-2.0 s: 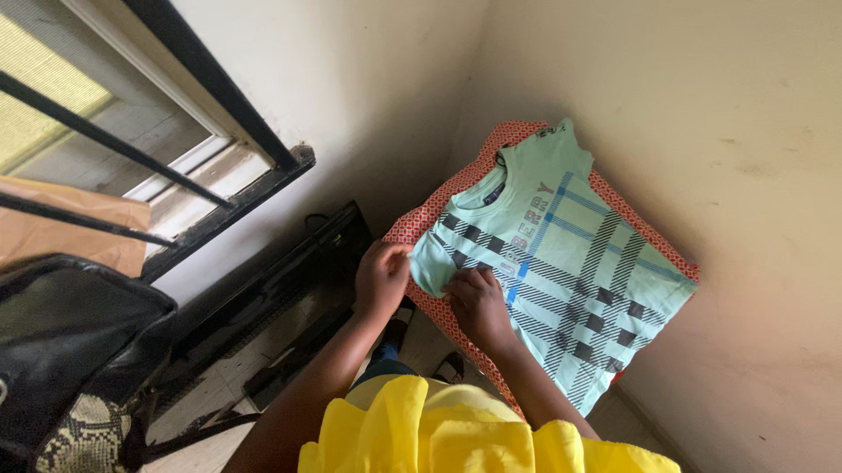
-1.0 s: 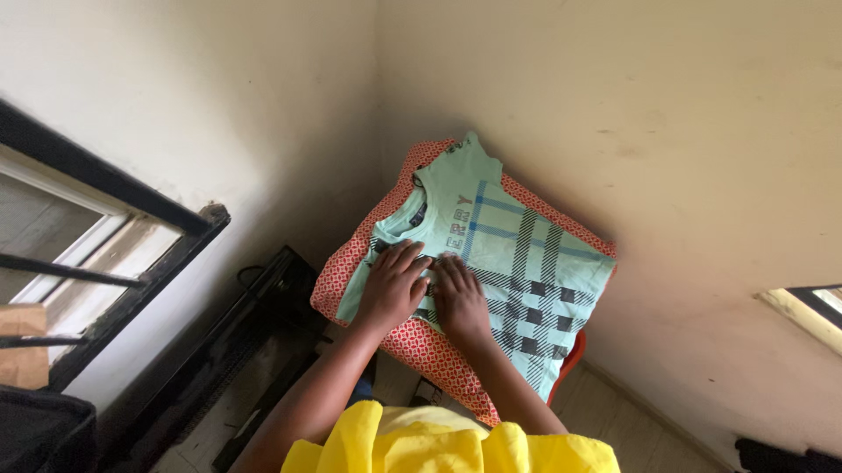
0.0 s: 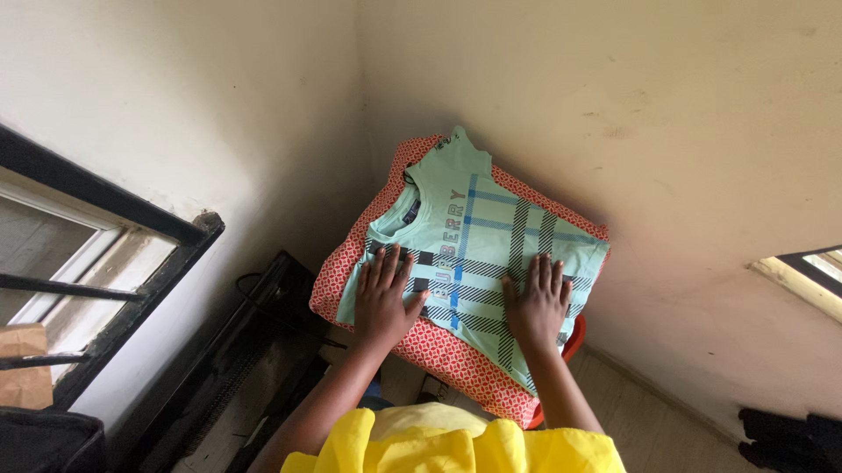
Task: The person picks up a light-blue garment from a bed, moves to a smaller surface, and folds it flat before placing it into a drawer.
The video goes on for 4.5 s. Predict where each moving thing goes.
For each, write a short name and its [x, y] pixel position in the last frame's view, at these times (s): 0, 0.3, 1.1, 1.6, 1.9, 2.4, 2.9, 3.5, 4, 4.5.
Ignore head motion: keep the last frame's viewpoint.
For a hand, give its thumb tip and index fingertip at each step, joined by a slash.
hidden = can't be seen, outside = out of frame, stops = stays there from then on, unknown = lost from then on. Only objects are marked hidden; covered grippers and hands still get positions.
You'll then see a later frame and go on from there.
light-blue plaid T-shirt: [482, 256] [485, 252] [521, 265] [543, 273] [543, 273] [556, 269] [547, 274] [546, 283] [541, 283] [549, 290]
left hand: [427, 291]/[409, 255] [425, 292]/[409, 254] [479, 337]/[475, 329] [478, 297]/[462, 302] [510, 335]/[517, 324] [501, 299]/[498, 280] [500, 295]/[498, 250] [500, 306]/[497, 261] [498, 307]/[491, 262] [487, 264]/[484, 258]
right hand: [507, 276]/[544, 253] [511, 301]/[546, 277] [501, 357]/[501, 344] [526, 369]/[526, 365] [537, 339]/[532, 355] [529, 306]/[540, 282] [540, 254]/[565, 232] [475, 216]/[509, 197] [495, 221]/[512, 194] [489, 221]/[498, 221]

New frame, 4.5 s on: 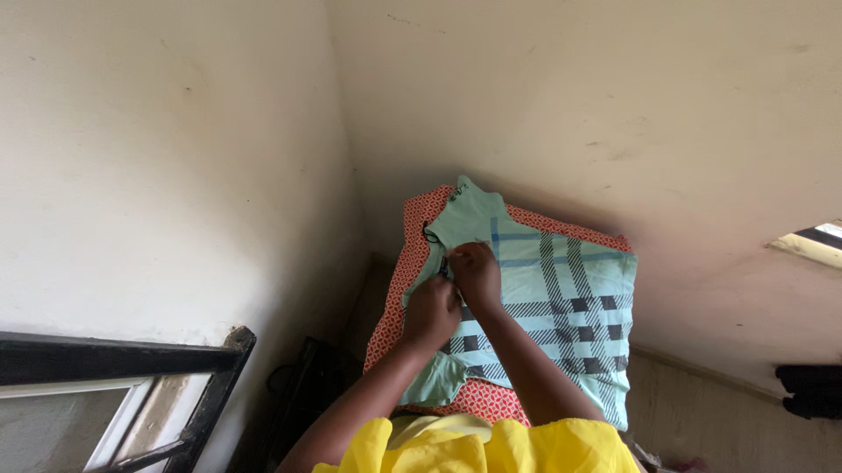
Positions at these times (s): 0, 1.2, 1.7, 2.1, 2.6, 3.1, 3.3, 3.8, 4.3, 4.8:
light-blue plaid T-shirt: [520, 306] [524, 305] [523, 305] [520, 301] [522, 293] [516, 276] [511, 273] [521, 266] [524, 284] [535, 290]
left hand: [458, 298]/[454, 292] [451, 234]/[453, 228] [443, 233]/[449, 225] [451, 253]/[457, 252] [496, 220]/[502, 203] [490, 189]/[468, 157] [508, 222]/[500, 189] [501, 298]/[496, 262] [441, 329]/[411, 295] [430, 342]/[412, 346]
right hand: [449, 255]/[457, 252] [465, 239]/[463, 242] [464, 234]/[462, 242] [465, 235]/[463, 238] [478, 248]/[489, 215] [582, 266]/[610, 250] [573, 273]/[604, 259] [547, 329]/[574, 306] [600, 401]/[606, 375] [621, 401]/[619, 388]

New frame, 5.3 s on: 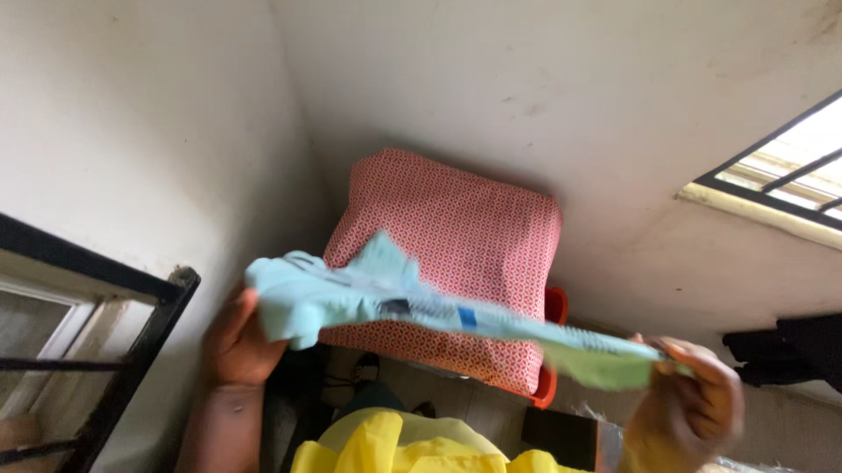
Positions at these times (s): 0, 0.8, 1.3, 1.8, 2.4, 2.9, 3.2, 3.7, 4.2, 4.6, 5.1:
light-blue plaid T-shirt: [445, 310] [462, 279] [460, 277] [464, 285] [457, 283] [453, 286] [457, 273] [465, 272] [470, 270] [461, 281] [459, 288]
left hand: [249, 289]/[283, 267] [374, 276]/[358, 282] [338, 320]/[336, 328] [360, 328]/[354, 345] [359, 298]/[348, 291] [393, 309]/[399, 296] [432, 331]/[423, 291] [405, 287]/[381, 255] [438, 268]/[420, 238] [446, 262]/[447, 237] [432, 236]/[419, 204]
right hand: [659, 355]/[668, 352] [554, 320]/[562, 324] [563, 370]/[567, 372] [561, 381]/[561, 386] [519, 347]/[527, 336] [462, 338]/[459, 319] [438, 331]/[443, 301] [510, 318]/[545, 300] [490, 286]/[505, 261] [468, 276]/[479, 253] [516, 258]/[544, 239]

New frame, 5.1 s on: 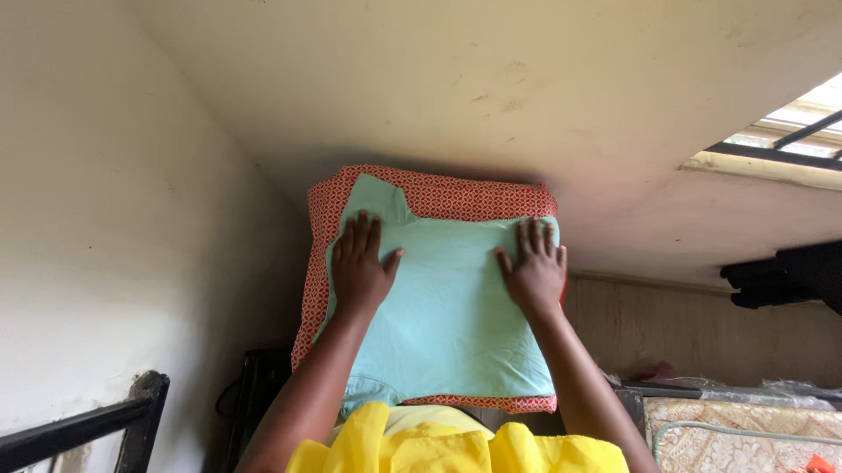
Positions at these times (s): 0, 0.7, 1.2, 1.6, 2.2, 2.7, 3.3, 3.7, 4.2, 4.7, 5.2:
light-blue plaid T-shirt: [442, 302] [442, 296] [442, 277] [441, 271] [429, 275] [429, 279] [435, 262] [434, 265] [437, 270] [429, 281] [427, 330]
left hand: [399, 252]/[375, 220] [398, 221]/[362, 191] [439, 269]/[435, 237] [437, 266]/[419, 230] [549, 318]/[541, 275] [556, 261]/[544, 215] [580, 286]/[585, 248] [555, 301]/[560, 275] [557, 255]/[564, 238] [555, 227]/[546, 197] [412, 421]/[378, 377]
right hand: [497, 251]/[523, 221] [478, 245]/[504, 208] [440, 254]/[459, 230] [489, 250]/[519, 216] [499, 330]/[523, 295] [499, 384]/[528, 345] [508, 391]/[529, 351] [501, 392]/[527, 346] [507, 401]/[533, 345] [514, 397]/[524, 361] [414, 452]/[403, 400]

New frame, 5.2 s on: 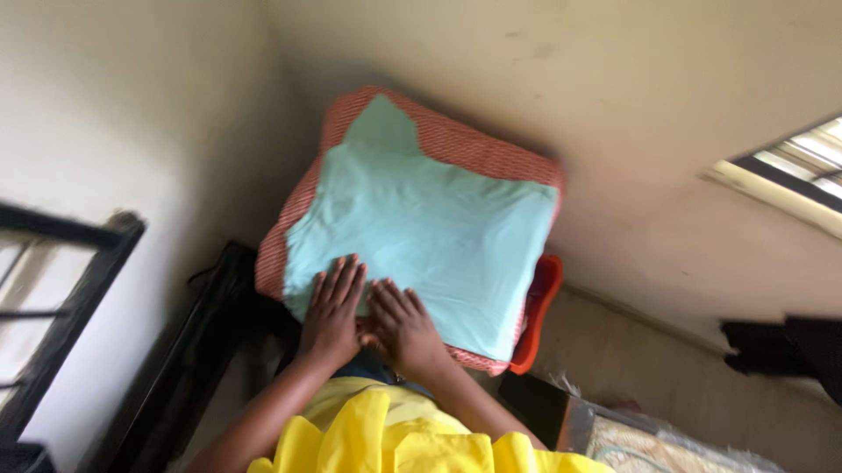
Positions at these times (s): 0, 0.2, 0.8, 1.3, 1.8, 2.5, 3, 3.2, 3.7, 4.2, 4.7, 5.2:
light-blue plaid T-shirt: [418, 243] [404, 245] [402, 252] [399, 253] [395, 252] [389, 248] [399, 240] [412, 234] [424, 237] [435, 253] [427, 255] [428, 238]
left hand: [376, 315]/[361, 265] [349, 308]/[324, 267] [360, 259]/[348, 221] [294, 232]/[283, 208] [288, 237]/[279, 212] [285, 238]/[275, 211] [370, 202]/[379, 170] [395, 168]/[389, 133] [369, 250]/[377, 212] [307, 286]/[288, 267] [305, 312]/[293, 312] [310, 249]/[324, 257]
right hand: [368, 340]/[375, 294] [365, 318]/[377, 271] [433, 279]/[458, 244] [377, 269]/[393, 242] [320, 191]/[326, 155] [340, 167]/[353, 140] [389, 212]/[400, 185] [425, 221]/[449, 196] [480, 289]/[518, 274] [514, 364]/[522, 367] [514, 371]/[516, 367] [551, 341]/[548, 339]

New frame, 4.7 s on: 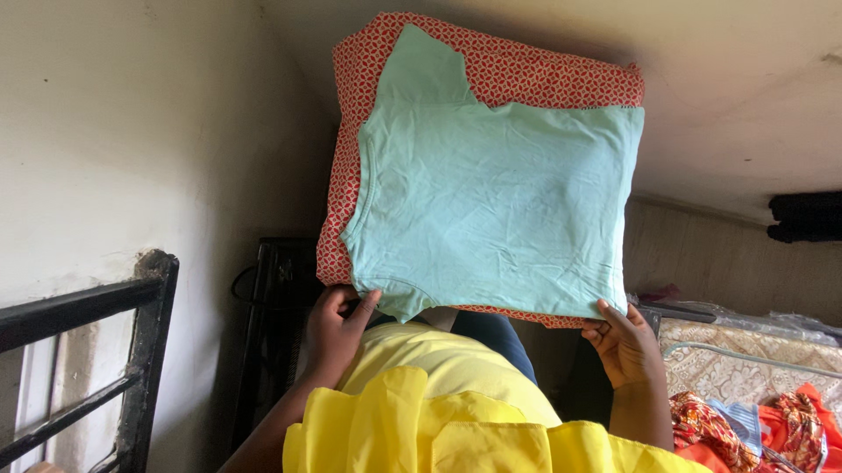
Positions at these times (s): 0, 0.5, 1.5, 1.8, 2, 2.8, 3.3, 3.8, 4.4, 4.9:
light-blue plaid T-shirt: [489, 204] [494, 186] [497, 178] [500, 170] [495, 164] [492, 166] [495, 164] [492, 166] [488, 171] [484, 172]
left hand: [377, 297]/[361, 298] [368, 230]/[382, 233] [378, 230]/[360, 225] [478, 274]/[479, 233] [480, 276]/[477, 229] [481, 275]/[476, 229] [478, 273]/[476, 227] [483, 262]/[473, 233] [491, 250]/[493, 216] [488, 251]/[491, 217]
right hand: [604, 306]/[603, 301] [645, 270]/[638, 267] [605, 259]/[619, 271] [484, 265]/[499, 223] [486, 262]/[503, 227] [565, 241]/[617, 218] [479, 266]/[490, 225] [546, 252]/[577, 218] [515, 253]/[544, 219] [560, 237]/[611, 220]

